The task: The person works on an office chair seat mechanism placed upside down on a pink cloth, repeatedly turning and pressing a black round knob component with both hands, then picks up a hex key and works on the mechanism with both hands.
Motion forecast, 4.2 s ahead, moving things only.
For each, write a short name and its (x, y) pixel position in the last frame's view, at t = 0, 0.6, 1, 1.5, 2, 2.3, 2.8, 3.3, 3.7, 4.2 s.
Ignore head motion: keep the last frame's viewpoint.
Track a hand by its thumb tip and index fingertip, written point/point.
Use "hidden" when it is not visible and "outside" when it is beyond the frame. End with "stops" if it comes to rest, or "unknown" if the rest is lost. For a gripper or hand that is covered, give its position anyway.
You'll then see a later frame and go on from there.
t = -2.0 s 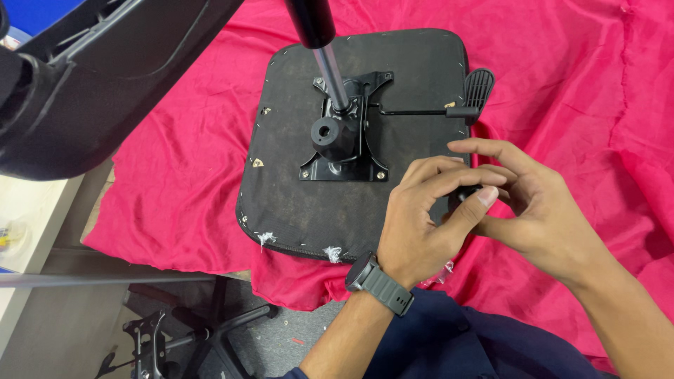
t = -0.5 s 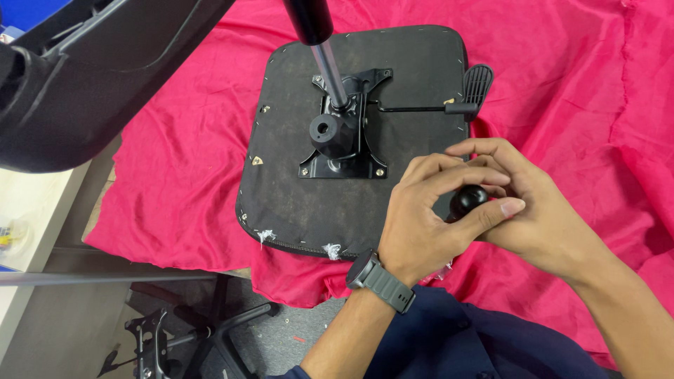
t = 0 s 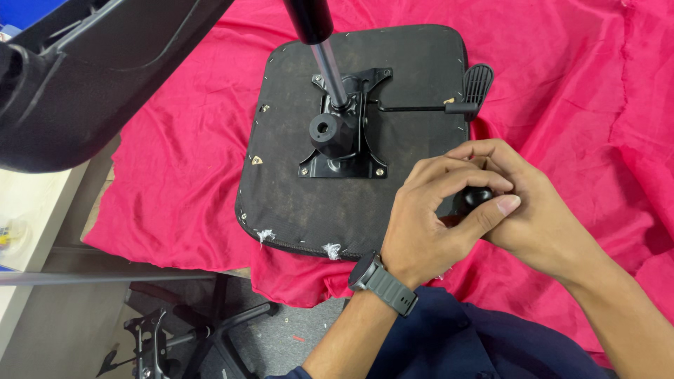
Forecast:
black-handled screwdriver: (472, 200) (469, 194) (471, 195) (458, 191) (460, 191) (465, 200) (469, 198) (471, 195) (458, 185) (471, 193)
left hand: (508, 206)/(500, 191) (498, 195)/(492, 180) (497, 197)/(498, 188) (482, 191)/(481, 181) (486, 192)/(483, 177) (504, 202)/(496, 182) (503, 202)/(499, 186) (494, 200)/(498, 185) (481, 186)/(485, 166) (502, 198)/(497, 173)
right hand: (467, 218)/(453, 155) (467, 224)/(458, 148) (466, 219)/(458, 160) (470, 220)/(460, 151) (472, 215)/(463, 150) (467, 223)/(458, 155) (470, 216)/(458, 152) (465, 217)/(462, 156) (467, 214)/(457, 142) (469, 218)/(462, 151)

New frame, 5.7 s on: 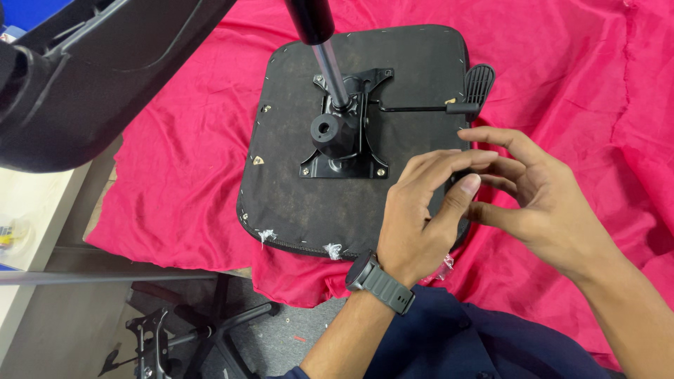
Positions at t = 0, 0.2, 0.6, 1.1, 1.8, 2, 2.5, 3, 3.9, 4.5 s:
black-handled screwdriver: (458, 182) (470, 192) (465, 185) (461, 182) (460, 182) (468, 194) (464, 190) (464, 189) (469, 198) (478, 189)
left hand: (473, 185)/(482, 158) (498, 195)/(497, 179) (487, 188)/(493, 175) (482, 183)/(486, 166) (481, 183)/(484, 165) (502, 200)/(493, 182) (486, 192)/(491, 174) (482, 195)/(490, 174) (510, 205)/(501, 184) (505, 189)/(509, 170)
right hand: (470, 211)/(467, 141) (468, 212)/(463, 145) (471, 213)/(465, 143) (468, 217)/(459, 142) (471, 212)/(463, 144) (474, 208)/(466, 147) (470, 214)/(464, 145) (472, 216)/(466, 147) (470, 215)/(452, 146) (473, 220)/(463, 156)

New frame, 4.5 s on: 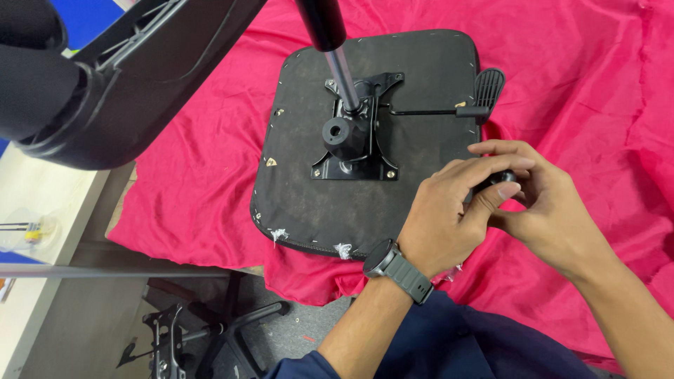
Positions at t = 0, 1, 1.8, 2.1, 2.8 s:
black-handled screwdriver: (489, 185) (410, 189) (422, 195) (416, 201) (418, 187)
left hand: (516, 186)/(519, 166) (389, 179)/(379, 165) (394, 189)/(384, 181) (384, 195)/(377, 181) (419, 135)/(400, 90)
right hand: (482, 217)/(475, 153) (448, 210)/(445, 199) (463, 209)/(458, 199) (451, 223)/(444, 189) (454, 165)/(476, 93)

